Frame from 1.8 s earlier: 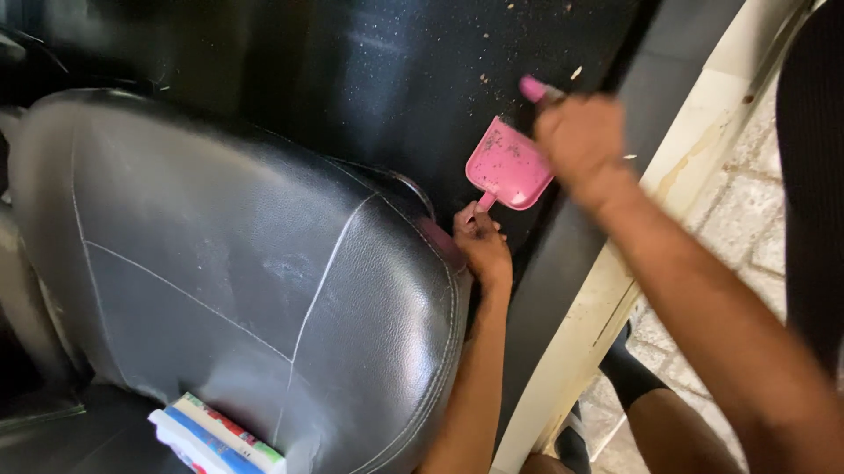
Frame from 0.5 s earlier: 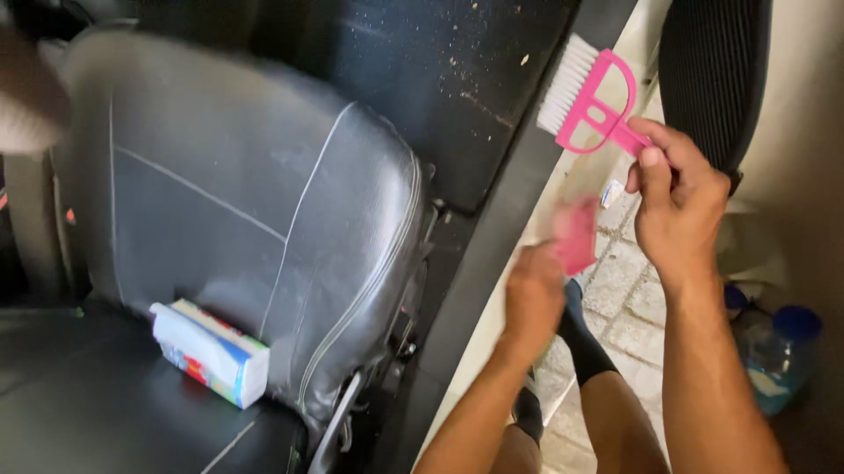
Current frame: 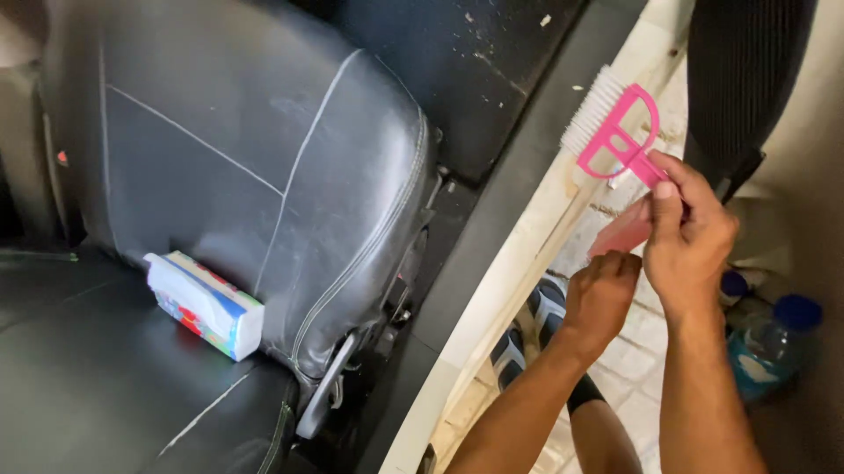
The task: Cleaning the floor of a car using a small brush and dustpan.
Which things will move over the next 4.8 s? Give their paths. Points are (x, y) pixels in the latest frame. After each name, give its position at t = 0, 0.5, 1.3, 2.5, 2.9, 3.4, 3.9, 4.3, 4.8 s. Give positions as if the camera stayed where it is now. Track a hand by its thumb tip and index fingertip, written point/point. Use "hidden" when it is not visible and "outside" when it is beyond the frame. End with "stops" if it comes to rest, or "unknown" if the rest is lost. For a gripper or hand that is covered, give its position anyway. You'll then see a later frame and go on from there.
small pink dustpan: (622, 234) (524, 147) outside outside outside outside outside outside outside
small pink hand brush: (620, 132) (694, 81) (502, 98) outside outside outside outside outside outside
left hand: (624, 273)/(629, 269) (483, 189)/(492, 162) outside outside outside outside outside outside outside
right hand: (664, 180)/(655, 161) (729, 149)/(734, 136) (512, 73)/(519, 73) outside/(519, 3) outside outside outside outside outside

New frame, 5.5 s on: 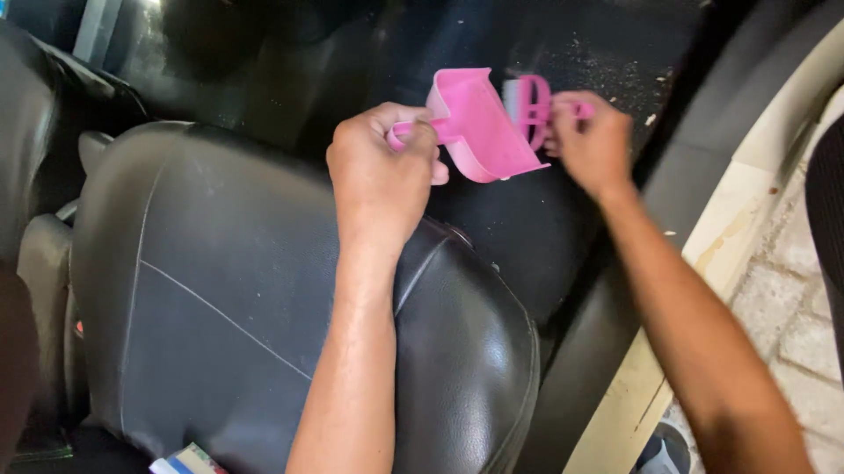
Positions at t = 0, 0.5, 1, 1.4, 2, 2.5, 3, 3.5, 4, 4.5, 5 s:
small pink dustpan: (479, 128) (480, 126) (465, 119) (467, 123) (463, 121) (462, 119) (463, 120) (464, 122) (465, 135) (514, 179) (631, 256)
small pink hand brush: (533, 109) (636, 19) (629, 42) (605, 73) (587, 63) (566, 115) (581, 106) (626, 87) (625, 98) (621, 107) (662, 79)
left hand: (420, 123)/(430, 114) (430, 121)/(440, 115) (416, 115)/(430, 111) (423, 118)/(432, 114) (416, 113)/(424, 109) (416, 111)/(425, 107) (417, 109)/(428, 107) (423, 110)/(432, 112) (426, 114)/(429, 114) (466, 157)/(472, 154) (594, 314)/(594, 287)
right hand: (560, 106)/(553, 105) (670, 17)/(671, 17) (672, 90)/(676, 65) (642, 89)/(656, 81) (611, 74)/(612, 78) (593, 101)/(615, 108) (607, 86)/(614, 94) (664, 99)/(658, 97) (659, 117)/(658, 98) (655, 120)/(654, 101) (708, 90)/(694, 77)

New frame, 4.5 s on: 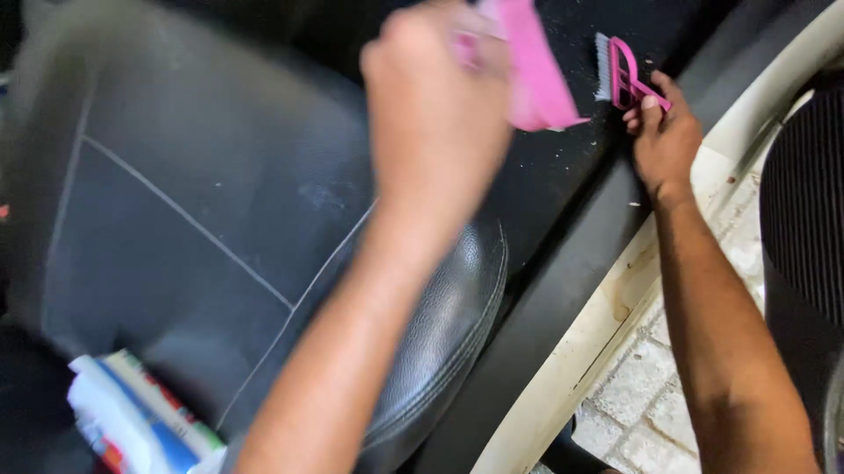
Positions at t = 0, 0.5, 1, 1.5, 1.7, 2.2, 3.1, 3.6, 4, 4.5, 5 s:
small pink dustpan: (530, 68) (625, 192) (549, 166) stops
small pink hand brush: (621, 75) (668, 45) (632, 50) (572, 119) (617, 64) (600, 93) (598, 118) (645, 72) (652, 70) (577, 127) (580, 86)
left hand: (483, 32)/(489, 32) (577, 250)/(582, 222) (512, 198)/(518, 188) (513, 201)/(520, 198) (513, 203)/(518, 199) (513, 205)/(518, 200) (515, 204)/(513, 197) (517, 207)/(517, 200) stops
right hand: (652, 92)/(653, 74) (711, 61)/(698, 49) (624, 84)/(624, 70) (595, 125)/(592, 119) (643, 86)/(644, 84) (613, 91)/(623, 108) (624, 98)/(632, 111) (681, 60)/(675, 77) (665, 72)/(665, 88) (591, 113)/(592, 114) (604, 83)/(600, 80)

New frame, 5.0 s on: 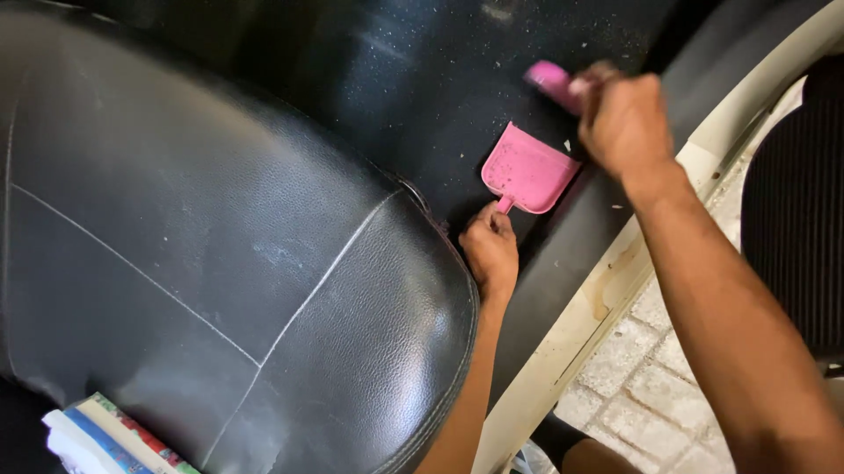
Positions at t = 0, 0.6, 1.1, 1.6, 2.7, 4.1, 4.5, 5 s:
small pink hand brush: (557, 86) (537, 144) (604, 26) (569, 84) (603, 30) (593, 51) (576, 89) (571, 82)
right hand: (582, 84)/(578, 79) (555, 145)/(553, 140) (614, 54)/(609, 38) (601, 91)/(601, 74) (634, 25)/(639, 40) (620, 92)/(632, 81) (604, 104)/(625, 95) (595, 89)/(603, 86)

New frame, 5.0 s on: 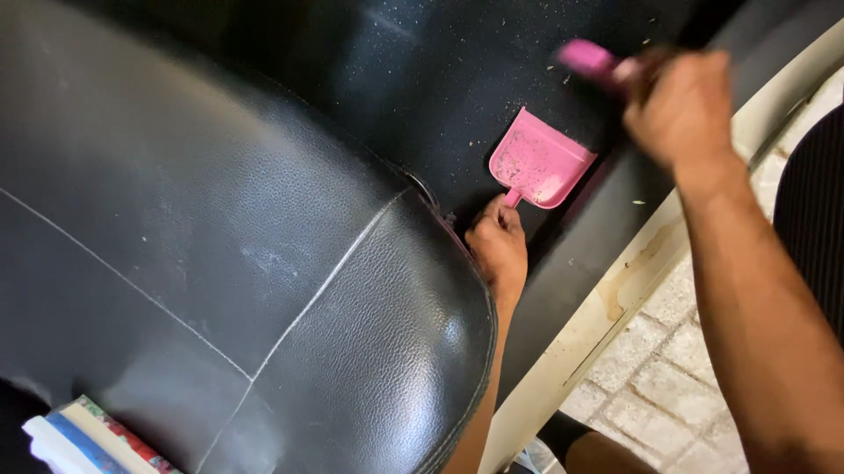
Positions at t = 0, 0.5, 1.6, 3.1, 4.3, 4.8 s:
small pink dustpan: (538, 162) (533, 156) (704, 408) (557, 231) (529, 169) (507, 189)
small pink hand brush: (595, 65) (654, 107) outside (527, 275) (605, 315) (644, 399)
left hand: (505, 205)/(503, 197) (495, 208)/(499, 193) (686, 470)/(701, 438) (398, 304)/(403, 269) (368, 247)/(372, 215) (365, 246)/(363, 215)
right hand: (623, 73)/(632, 69) (711, 134)/(691, 132) outside (566, 300)/(570, 264) (636, 385)/(614, 354) (651, 472)/(643, 436)

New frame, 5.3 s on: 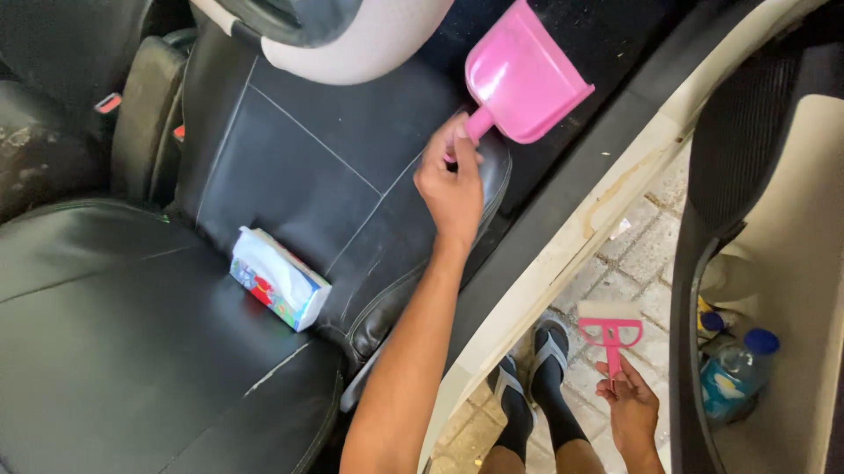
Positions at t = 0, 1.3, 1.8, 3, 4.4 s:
small pink dustpan: (522, 76) (531, 140) (537, 133) stops
small pink hand brush: (611, 329) (558, 45) (587, 34) outside outside
left hand: (464, 130)/(466, 117) (511, 160)/(511, 156) stops
right hand: (618, 374)/(614, 356) (574, 52)/(574, 45) (603, 30)/(611, 32) outside/(681, 7) (648, 13)/outside

